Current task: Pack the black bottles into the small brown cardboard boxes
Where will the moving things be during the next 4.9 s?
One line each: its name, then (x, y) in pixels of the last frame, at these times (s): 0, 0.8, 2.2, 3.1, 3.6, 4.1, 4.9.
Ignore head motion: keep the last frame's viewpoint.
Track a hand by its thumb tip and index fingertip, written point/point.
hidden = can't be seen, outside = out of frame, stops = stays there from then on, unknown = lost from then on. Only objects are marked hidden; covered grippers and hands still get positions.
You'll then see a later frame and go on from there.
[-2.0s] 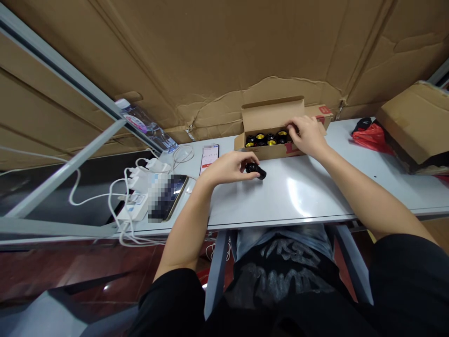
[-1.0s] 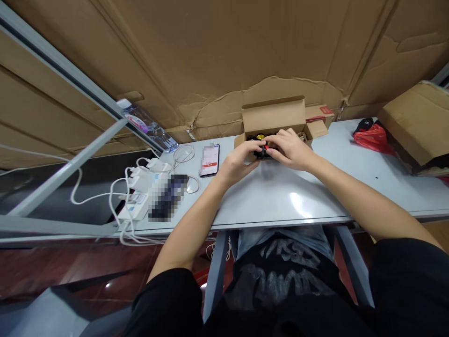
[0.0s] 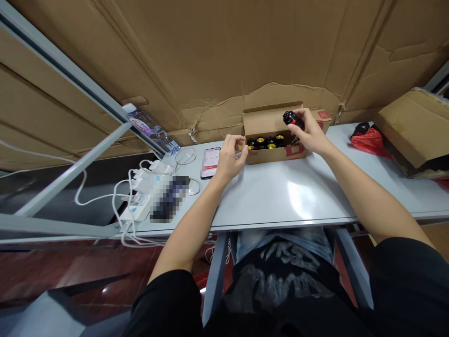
left hand: (245, 146)/(245, 140) (248, 146)/(242, 143) (247, 146)/(237, 136) (248, 146)/(237, 129) (248, 146)/(238, 132) stops
right hand: (287, 127)/(287, 114) (284, 135)/(279, 119) (285, 130)/(285, 121) (283, 126)/(282, 116) unknown

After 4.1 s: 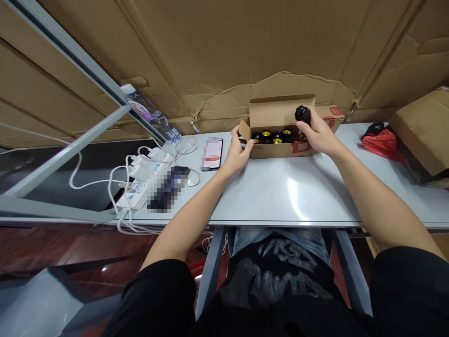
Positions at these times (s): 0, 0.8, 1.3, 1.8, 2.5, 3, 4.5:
black bottle with red label: (303, 116) (304, 117) (305, 113) (305, 119) (305, 126) (299, 132) (298, 132)

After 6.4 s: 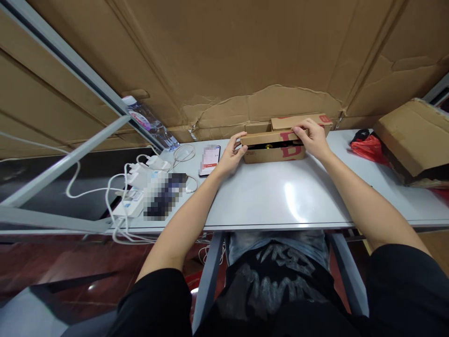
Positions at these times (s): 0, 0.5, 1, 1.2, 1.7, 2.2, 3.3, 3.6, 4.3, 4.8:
small brown cardboard box: (274, 146) (275, 148) (257, 150) (249, 145) (247, 143) (256, 135) (230, 136) stops
small brown cardboard box: (302, 123) (302, 123) (302, 123) (302, 129) (303, 130) (301, 131) (305, 150) (280, 144) stops
left hand: (247, 146)/(246, 135) (248, 151)/(244, 150) (244, 154)/(238, 138) (236, 149)/(233, 136) (235, 146)/(231, 136) (242, 138)/(235, 133) (289, 156)/(288, 141) (266, 147)/(260, 137) (263, 146)/(256, 135) (261, 143)/(254, 133)
right hand: (293, 128)/(292, 132) (284, 151)/(290, 147) (283, 138)/(275, 135) (296, 132)/(292, 123) (306, 131)/(305, 131) (304, 133)/(305, 134) (324, 130)/(320, 127) (303, 150)/(298, 135) (306, 128)/(306, 126) (315, 126)/(314, 126)

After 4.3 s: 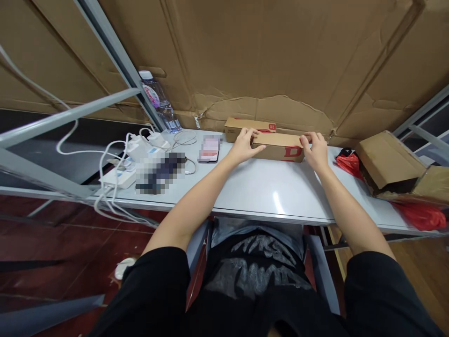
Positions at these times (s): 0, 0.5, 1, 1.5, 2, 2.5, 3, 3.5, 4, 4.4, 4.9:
left hand: (263, 147)/(259, 136) (261, 143)/(258, 133) (259, 139)/(254, 128) (264, 150)/(265, 128) (265, 145)/(262, 133) (253, 135)/(252, 121) (251, 140)/(259, 140) (259, 144)/(258, 147) stops
right hand: (303, 137)/(303, 137) (311, 137)/(309, 137) (313, 137)/(312, 130) (295, 148)/(294, 143) (305, 144)/(306, 138) (304, 143)/(303, 145) (305, 145)/(305, 140) (292, 149)/(288, 150) (294, 147)/(292, 155) (296, 146)/(293, 150) (296, 147)/(293, 144)

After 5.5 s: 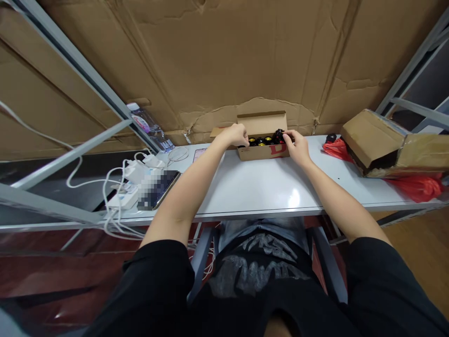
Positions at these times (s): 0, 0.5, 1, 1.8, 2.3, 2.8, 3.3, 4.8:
black bottle with red label: (245, 143) (245, 132) (261, 140) (243, 158) stops
black bottle with red label: (279, 137) (286, 133) (275, 138) (269, 154) (266, 162) stops
black bottle with red label: hidden hidden hidden hidden hidden hidden (244, 143) (247, 133)
black bottle with red label: hidden hidden hidden hidden hidden hidden (279, 140) (285, 133)
left hand: (245, 148)/(244, 143) (237, 132)/(239, 130) (259, 149)/(253, 137) (249, 166)/(246, 156) (244, 166)/(246, 159) (242, 145)/(243, 145) (246, 146)/(246, 143) (246, 139)/(248, 126)
right hand: (283, 133)/(281, 135) (291, 124)/(291, 132) (279, 132)/(287, 139) unknown

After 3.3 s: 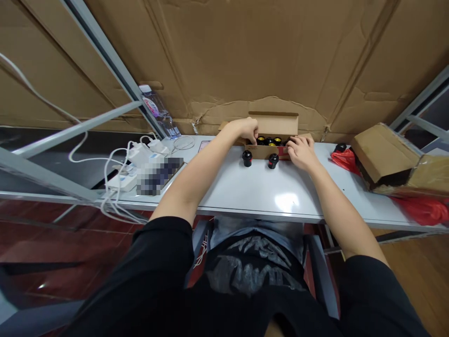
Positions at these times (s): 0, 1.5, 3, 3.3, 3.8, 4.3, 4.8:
black bottle with red label: (253, 141) (257, 132) (254, 160) stops
black bottle with red label: (288, 143) (296, 137) (285, 166) (283, 164) (283, 162) (281, 167) (284, 161)
black bottle with red label: hidden hidden (265, 141) (264, 140) (260, 136) (270, 152) (265, 158)
left hand: (254, 145)/(255, 142) (256, 138)/(259, 125) (267, 140)/(267, 140) (263, 143)/(265, 139) (258, 141)/(246, 134) (269, 164)/(273, 145) (265, 166)/(270, 156)
right hand: (290, 147)/(285, 149) (293, 142)/(291, 136) (283, 172)/(283, 158) (280, 171)/(282, 157) (280, 165)/(282, 157) (273, 157)/(271, 147) (278, 161)/(276, 155)

